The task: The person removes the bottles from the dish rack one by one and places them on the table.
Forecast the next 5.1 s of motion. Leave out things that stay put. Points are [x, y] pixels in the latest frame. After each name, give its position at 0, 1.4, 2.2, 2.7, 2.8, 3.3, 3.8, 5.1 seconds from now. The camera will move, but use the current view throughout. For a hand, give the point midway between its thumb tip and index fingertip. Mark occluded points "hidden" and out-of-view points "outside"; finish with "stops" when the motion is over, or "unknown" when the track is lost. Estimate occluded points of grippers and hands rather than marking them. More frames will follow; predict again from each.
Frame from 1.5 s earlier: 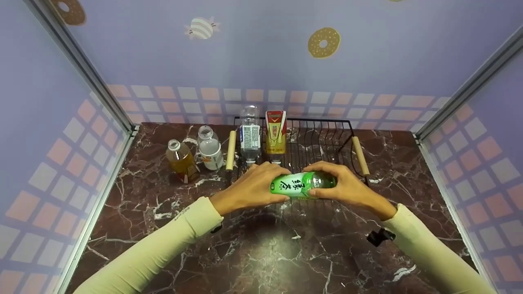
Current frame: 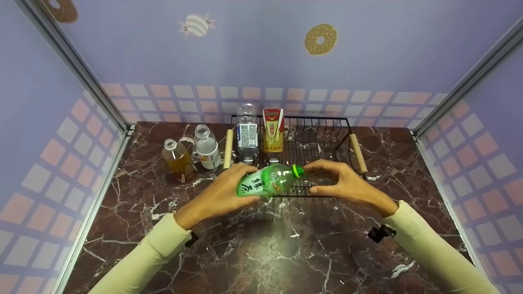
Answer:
green tea bottle with green cap: [265, 181] [212, 183] [193, 189] [177, 190] [175, 190] [170, 188] stops
left hand: [256, 182] [210, 182] [190, 187] [176, 187] [174, 186] [168, 185] [167, 185] [154, 183]
right hand: [304, 178] [312, 177] [312, 178] [312, 178] [312, 177] [316, 171] [321, 159] [325, 156]

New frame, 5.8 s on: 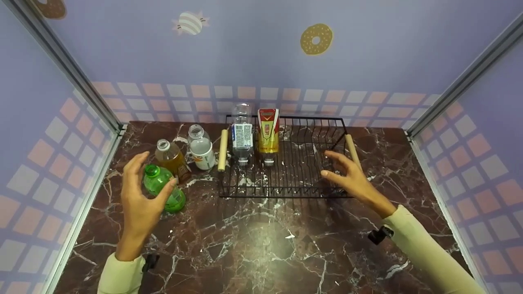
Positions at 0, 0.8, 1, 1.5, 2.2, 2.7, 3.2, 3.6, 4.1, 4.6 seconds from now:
left hand: [160, 165] [177, 164] [193, 168] [225, 181] [227, 177] stops
right hand: [322, 159] [321, 159] [319, 160] [319, 159] [319, 160] [317, 160] [313, 159] [311, 158] [310, 156] [304, 153]

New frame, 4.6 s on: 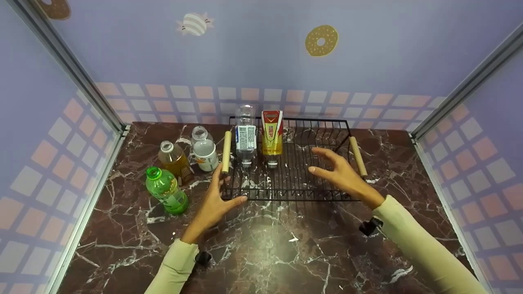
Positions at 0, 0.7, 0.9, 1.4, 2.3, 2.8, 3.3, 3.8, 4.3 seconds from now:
bottle with red and yellow label: [272, 136] [272, 136] [272, 136] [272, 136] [272, 136] [272, 135] [272, 135] [291, 130] [308, 135]
right hand: [309, 156] [297, 150] [294, 146] [286, 142] [276, 137] [273, 137] [270, 141] [287, 137] [305, 142]

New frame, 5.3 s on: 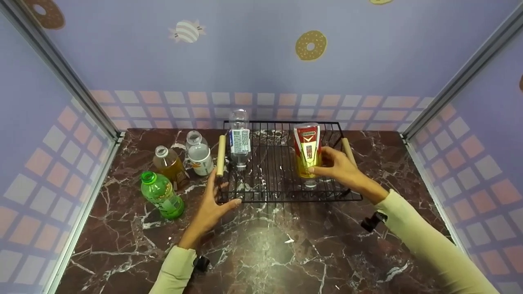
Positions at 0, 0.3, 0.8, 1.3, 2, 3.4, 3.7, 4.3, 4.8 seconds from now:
bottle with red and yellow label: [308, 154] [309, 154] [308, 157] [307, 159] [304, 161] [294, 169] [293, 170] [292, 173] [290, 175]
left hand: [224, 180] [225, 180] [227, 180] [227, 178] [231, 177] [254, 172] [258, 167] [264, 169] [267, 169]
right hand: [308, 159] [310, 159] [309, 161] [308, 164] [307, 164] [301, 169] [300, 170] [299, 172] [298, 174]

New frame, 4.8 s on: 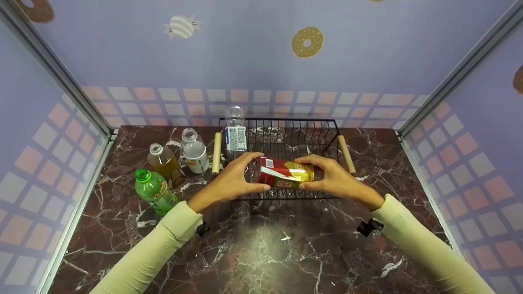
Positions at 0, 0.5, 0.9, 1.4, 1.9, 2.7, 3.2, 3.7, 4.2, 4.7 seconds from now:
bottle with red and yellow label: [287, 173] [284, 176] [281, 178] [279, 180] [276, 180] [273, 182] [276, 196] [282, 208] [283, 211] [269, 213]
left hand: [263, 167] [270, 175] [272, 179] [275, 181] [272, 181] [266, 185] [271, 197] [278, 207] [281, 211] [266, 212]
right hand: [294, 172] [291, 174] [289, 176] [286, 179] [288, 173] [304, 145] [303, 147] [300, 150] stops

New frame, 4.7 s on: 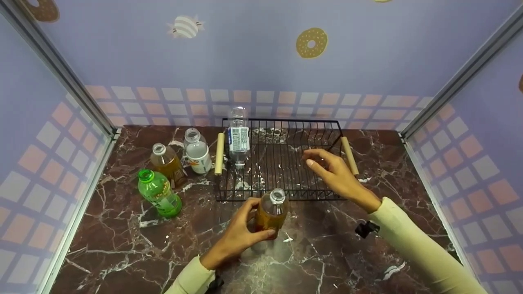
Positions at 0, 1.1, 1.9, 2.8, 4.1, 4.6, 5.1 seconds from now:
bottle with red and yellow label: [271, 214] [217, 209] [198, 199] [199, 180] stops
left hand: [269, 214] [217, 206] [200, 195] [197, 178] [195, 185] [196, 192] [218, 189]

